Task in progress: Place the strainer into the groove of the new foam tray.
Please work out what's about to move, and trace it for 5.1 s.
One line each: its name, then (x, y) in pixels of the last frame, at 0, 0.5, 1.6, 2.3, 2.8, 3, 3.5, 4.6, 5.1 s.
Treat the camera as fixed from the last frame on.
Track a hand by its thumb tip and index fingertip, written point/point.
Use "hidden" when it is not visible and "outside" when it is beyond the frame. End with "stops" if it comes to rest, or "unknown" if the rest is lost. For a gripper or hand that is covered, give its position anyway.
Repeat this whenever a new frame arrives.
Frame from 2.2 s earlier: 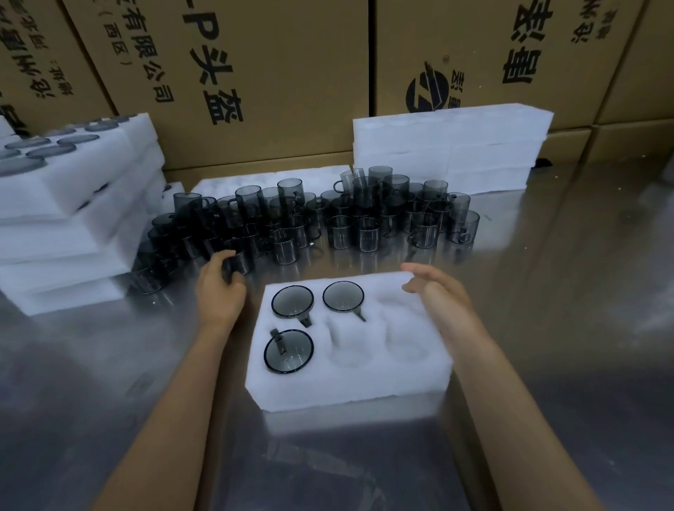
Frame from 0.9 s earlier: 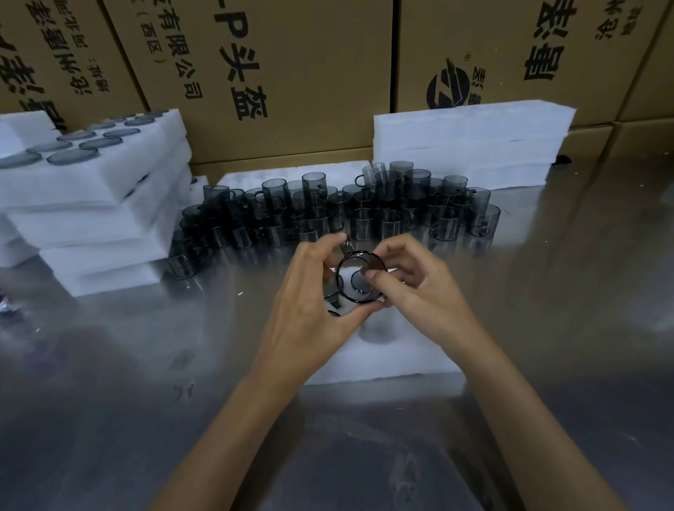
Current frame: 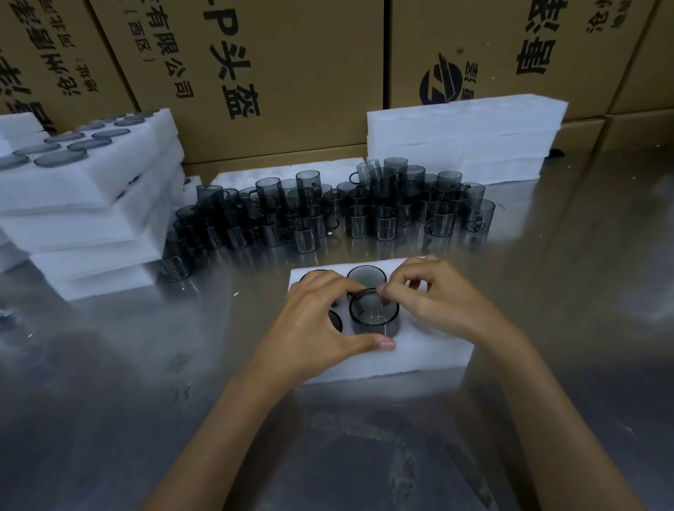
smoky glass strainer cup: (305, 236) (305, 236) (308, 245) (411, 257) (419, 304) (416, 307) (421, 317) (415, 313) (415, 313)
smoky glass strainer cup: (384, 223) (384, 223) (384, 223) (384, 223) (384, 223) (384, 223) (384, 223) (389, 223) (431, 229)
left hand: (395, 348)/(373, 295) (382, 339)/(372, 303) (316, 251)/(302, 246) (414, 286)/(398, 272) (436, 334)/(415, 273) (436, 334)/(413, 280) (414, 306)/(415, 287) (385, 235)/(393, 228) (414, 238)/(421, 234)
right hand: (377, 288)/(389, 306) (385, 313)/(386, 307) (456, 247)/(451, 247) (433, 241)/(426, 247) (441, 277)/(420, 287) (431, 284)/(418, 292) (428, 291)/(422, 295) (422, 255)/(411, 258) (466, 220)/(461, 214)

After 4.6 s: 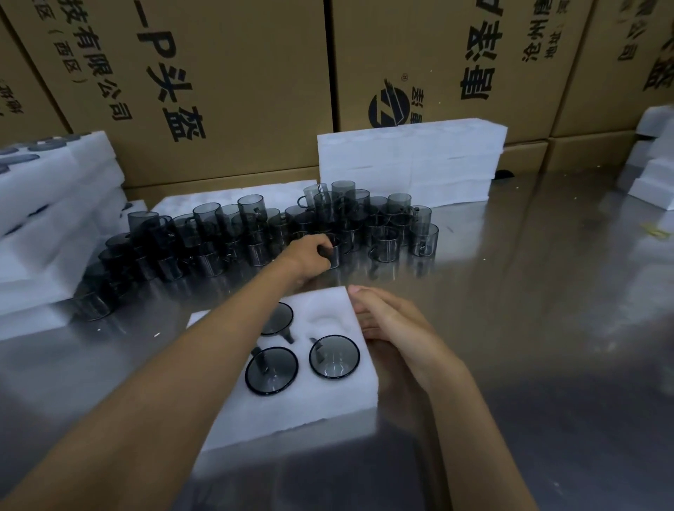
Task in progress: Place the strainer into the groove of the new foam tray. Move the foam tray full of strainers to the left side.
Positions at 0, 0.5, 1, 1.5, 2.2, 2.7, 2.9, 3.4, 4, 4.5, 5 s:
white foam tray: (284, 363) (284, 363) (284, 363) (284, 363) (284, 363) (284, 363) (284, 363) (281, 357) (213, 373) (173, 366) outside
smoky glass strainer cup: (272, 371) (272, 371) (272, 371) (272, 371) (272, 371) (272, 371) (256, 376) (212, 388) (153, 405) (111, 395) outside
smoky glass strainer cup: (334, 356) (334, 356) (334, 356) (334, 356) (334, 356) (334, 356) (334, 356) (333, 365) (252, 373) (189, 380) (13, 385)
smoky glass strainer cup: (330, 251) (352, 263) (312, 279) (318, 296) (322, 308) (325, 309) (325, 309) (318, 307) (256, 322) (209, 325) (42, 337)
left hand: (327, 263)/(335, 255) (338, 272)/(344, 268) (308, 307)/(305, 257) (315, 309)/(308, 262) (314, 302)/(304, 257) (316, 310)/(317, 284) (314, 311)/(316, 286) (311, 305)/(293, 265) (345, 333)/(326, 290) (262, 352)/(258, 298) (111, 346)/(114, 303)
right hand: (348, 290)/(340, 292) (388, 254)/(385, 245) (332, 288)/(341, 299) (332, 296)/(340, 302) (337, 304)/(340, 293) (342, 309)/(337, 300) (334, 303)/(326, 296) (339, 296)/(324, 305) (301, 309)/(281, 315) (361, 305)/(343, 313) (353, 311)/(336, 320)

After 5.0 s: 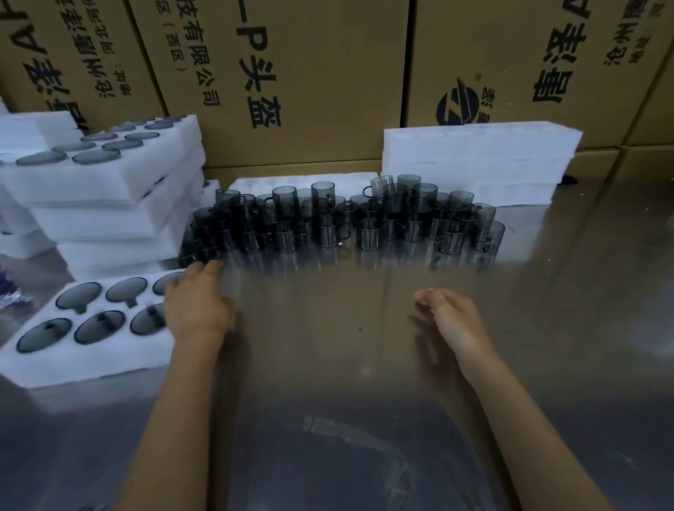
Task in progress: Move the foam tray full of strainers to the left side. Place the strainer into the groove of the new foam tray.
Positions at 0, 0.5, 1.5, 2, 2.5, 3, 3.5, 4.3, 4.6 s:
white foam tray: (103, 327) (95, 314) (109, 318) stops
white foam tray: (433, 142) (433, 142) (434, 140) (425, 121) (397, 204) (397, 305) (409, 313) stops
smoky glass strainer cup: (100, 327) (90, 315) hidden hidden (84, 313) stops
smoky glass strainer cup: (151, 319) (133, 316) hidden hidden hidden (130, 312) stops
smoky glass strainer cup: (451, 238) (451, 238) (451, 238) (451, 238) (449, 237) (448, 236) (446, 235) (358, 249) (358, 264)
left hand: (216, 300)/(217, 264) (197, 297)/(203, 285) (406, 247)/(408, 251) (401, 243)/(405, 248) (325, 244)/(343, 243) (331, 278)/(330, 257) (336, 268)/(343, 255) (339, 273)/(338, 240) (359, 286)/(354, 249)
right hand: (425, 293)/(412, 299) (424, 296)/(409, 299) (432, 162)/(433, 130) (440, 140)/(432, 123) (420, 229)/(409, 215) (459, 254)/(450, 237) (436, 237)/(446, 246) (360, 273)/(367, 230) (356, 282)/(361, 248)

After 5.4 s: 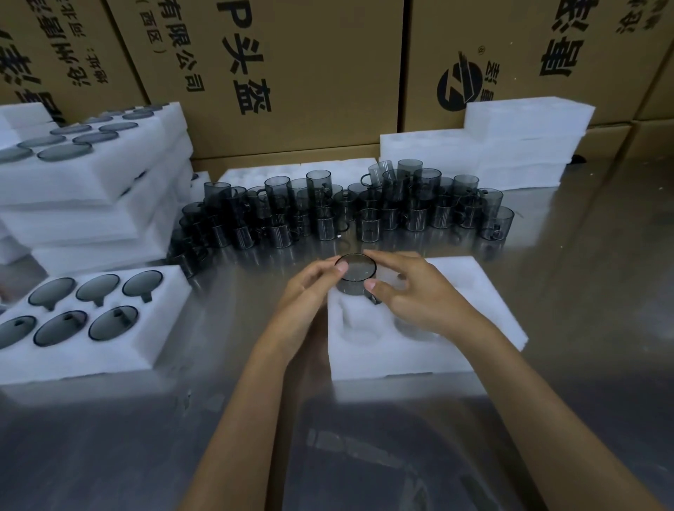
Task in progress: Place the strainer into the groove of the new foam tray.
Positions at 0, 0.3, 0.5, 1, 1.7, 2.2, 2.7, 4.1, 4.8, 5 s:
white foam tray: (419, 317) (419, 317) (419, 317) (419, 317) (393, 327) (400, 325) stops
smoky glass strainer cup: (356, 274) (355, 280) (356, 281) (336, 277) (342, 275) hidden hidden (342, 284) stops
smoky glass strainer cup: (369, 225) (369, 225) (369, 225) (372, 226) (387, 239) (389, 269) (388, 272) (390, 280) stops
smoky glass strainer cup: (280, 232) (280, 232) (280, 232) (280, 232) (280, 232) (280, 232) (280, 232) hidden (276, 241) (284, 251)
left hand: (351, 266)/(354, 266) (347, 277)/(339, 249) (345, 279)/(343, 259) (327, 272)/(328, 252) (369, 267)/(370, 218) (399, 296)/(390, 233) (372, 287)/(375, 249) (305, 254)/(315, 233) (285, 251)/(278, 241) (293, 255)/(280, 251)
right hand: (366, 281)/(362, 249) (367, 286)/(364, 257) (366, 286)/(361, 264) (370, 240)/(371, 231) (377, 268)/(393, 220) (408, 286)/(402, 233) (420, 274)/(426, 274) (457, 259)/(449, 246) (463, 267)/(456, 265) (464, 266)/(456, 265)

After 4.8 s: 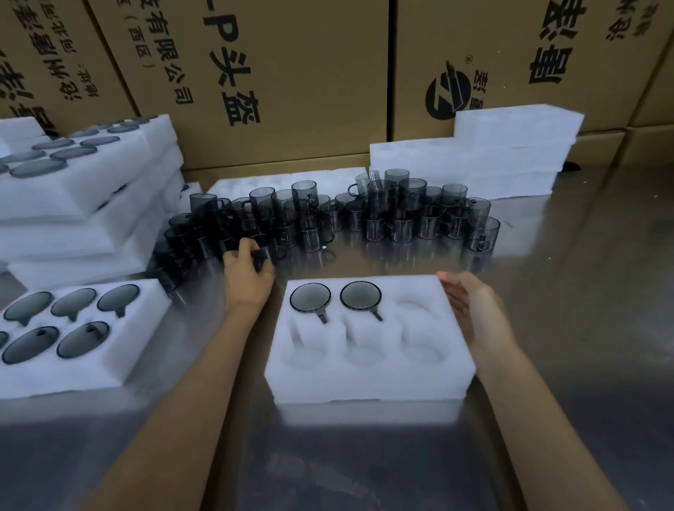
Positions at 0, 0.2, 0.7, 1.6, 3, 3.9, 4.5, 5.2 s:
smoky glass strainer cup: (258, 253) (265, 263) (353, 233) (414, 289) (394, 293) stops
smoky glass strainer cup: (263, 204) (263, 204) (263, 204) (263, 204) (265, 201) (372, 261) (405, 299) (409, 333)
left hand: (267, 263)/(260, 253) (274, 267)/(260, 264) (354, 262)/(344, 207) (414, 298)/(399, 257) (278, 216)/(282, 202) (368, 289)/(360, 281) (403, 334)/(389, 290) (418, 366)/(399, 307)
right hand: (441, 281)/(433, 279) (442, 280)/(434, 278) (407, 262)/(401, 245) (428, 283)/(429, 282) (421, 275)/(411, 274) (397, 272)/(395, 271) (407, 280)/(405, 277) (400, 298)/(390, 324)

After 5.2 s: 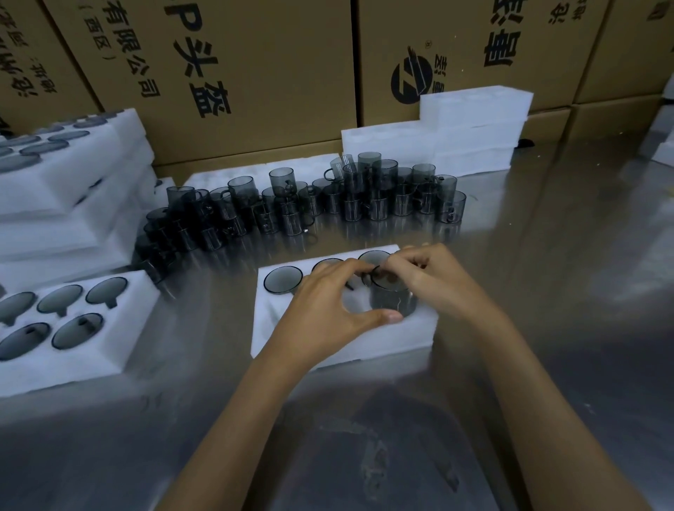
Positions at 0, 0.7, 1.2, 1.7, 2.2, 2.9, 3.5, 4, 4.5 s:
smoky glass strainer cup: (282, 183) (282, 183) (287, 182) (287, 182) (344, 215) (336, 303) (341, 309) stops
left hand: (401, 317)/(381, 271) (394, 303)/(379, 266) (294, 195)/(278, 173) (289, 188)/(282, 185) (330, 230)/(327, 215) (311, 285)/(326, 274) (325, 296)/(327, 253) (325, 301)/(308, 247) (213, 222)/(198, 199)
right hand: (382, 263)/(375, 285) (386, 277)/(392, 242) (409, 248)/(403, 246) (414, 246)/(409, 243) (401, 228)/(400, 214) (330, 295)/(334, 281) (338, 285)/(339, 291) (335, 286)/(347, 271) (389, 238)/(389, 241)

